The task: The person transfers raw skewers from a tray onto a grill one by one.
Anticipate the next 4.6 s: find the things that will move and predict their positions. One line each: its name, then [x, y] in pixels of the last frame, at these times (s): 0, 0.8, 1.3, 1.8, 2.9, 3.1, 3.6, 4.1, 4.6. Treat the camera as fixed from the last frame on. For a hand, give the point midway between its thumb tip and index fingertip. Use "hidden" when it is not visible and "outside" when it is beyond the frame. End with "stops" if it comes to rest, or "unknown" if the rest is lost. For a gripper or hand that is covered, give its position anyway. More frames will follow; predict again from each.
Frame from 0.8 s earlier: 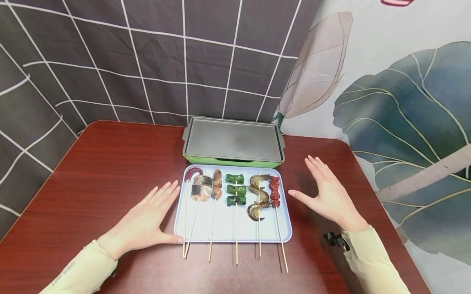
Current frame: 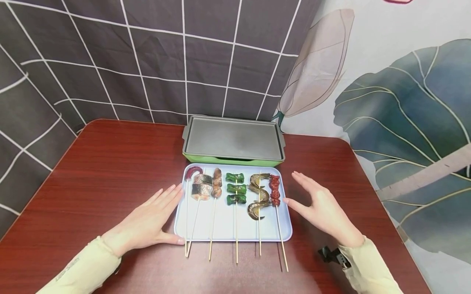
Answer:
red meat skewer: [277, 207] [277, 207] [277, 207] [278, 207] [287, 182] [286, 166] [276, 148] stops
right hand: [293, 188] [285, 213] [283, 222] [284, 220] [295, 197] [293, 180] [283, 155] [280, 154] [286, 154]

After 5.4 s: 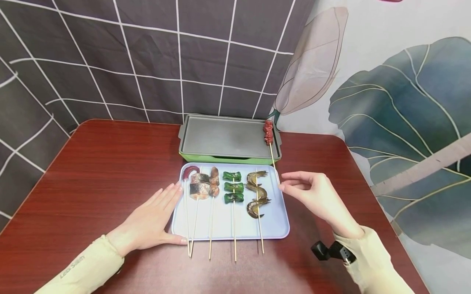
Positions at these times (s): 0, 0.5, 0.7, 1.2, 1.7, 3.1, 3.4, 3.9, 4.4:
shrimp skewer: [258, 200] [258, 200] [258, 200] [258, 200] [258, 200] [258, 196] [257, 194] [259, 176] [260, 144]
right hand: [284, 185] [275, 209] [268, 218] [262, 226] [264, 226] [272, 225] [272, 223] [274, 206] [269, 167]

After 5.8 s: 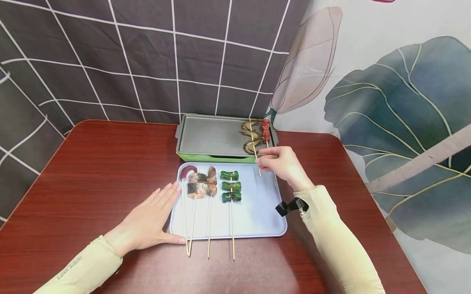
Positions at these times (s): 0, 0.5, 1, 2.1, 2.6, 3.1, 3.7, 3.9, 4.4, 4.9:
green pepper skewer: [231, 199] [231, 199] [231, 199] [231, 199] [231, 199] [230, 199] [231, 198] [231, 198] [234, 197] [236, 185]
right hand: [261, 157] [267, 158] [262, 175] [241, 214] [233, 221] [232, 222] [236, 219] [238, 219] [241, 219] [245, 208]

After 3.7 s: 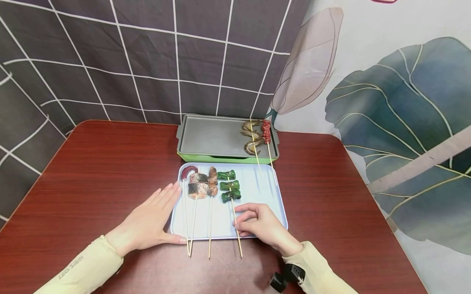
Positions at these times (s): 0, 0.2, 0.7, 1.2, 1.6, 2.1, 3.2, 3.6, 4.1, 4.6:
green pepper skewer: [232, 198] [232, 198] [234, 197] [237, 186] [238, 169] [237, 146] [235, 142] stops
right hand: [237, 219] [239, 219] [241, 219] [245, 208] [248, 191] [243, 163] [238, 154] [244, 148] [245, 151] [243, 166]

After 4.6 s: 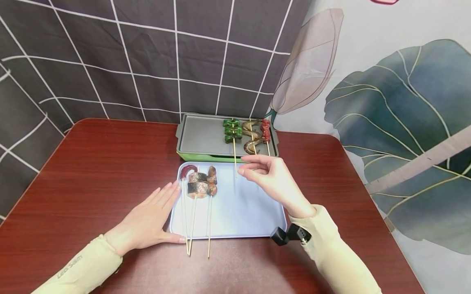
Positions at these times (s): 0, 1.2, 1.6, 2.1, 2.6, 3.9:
pale chicken skewer: [211, 198] [211, 198] [211, 198] [211, 197] [211, 195] [216, 141]
right hand: [243, 166] [214, 217] [211, 218] [211, 219] [212, 219] [221, 162]

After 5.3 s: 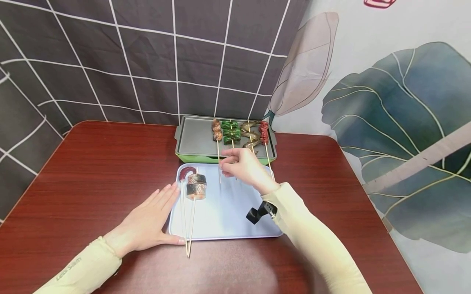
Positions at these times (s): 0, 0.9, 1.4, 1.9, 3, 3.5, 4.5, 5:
silver-skinned fish skewer: [195, 198] [195, 198] [195, 198] [195, 198] [196, 198] [198, 197] [196, 197] [199, 171]
right hand: [223, 160] [212, 188] [205, 207] [198, 217] [196, 220] [199, 221] [204, 223] [206, 197]

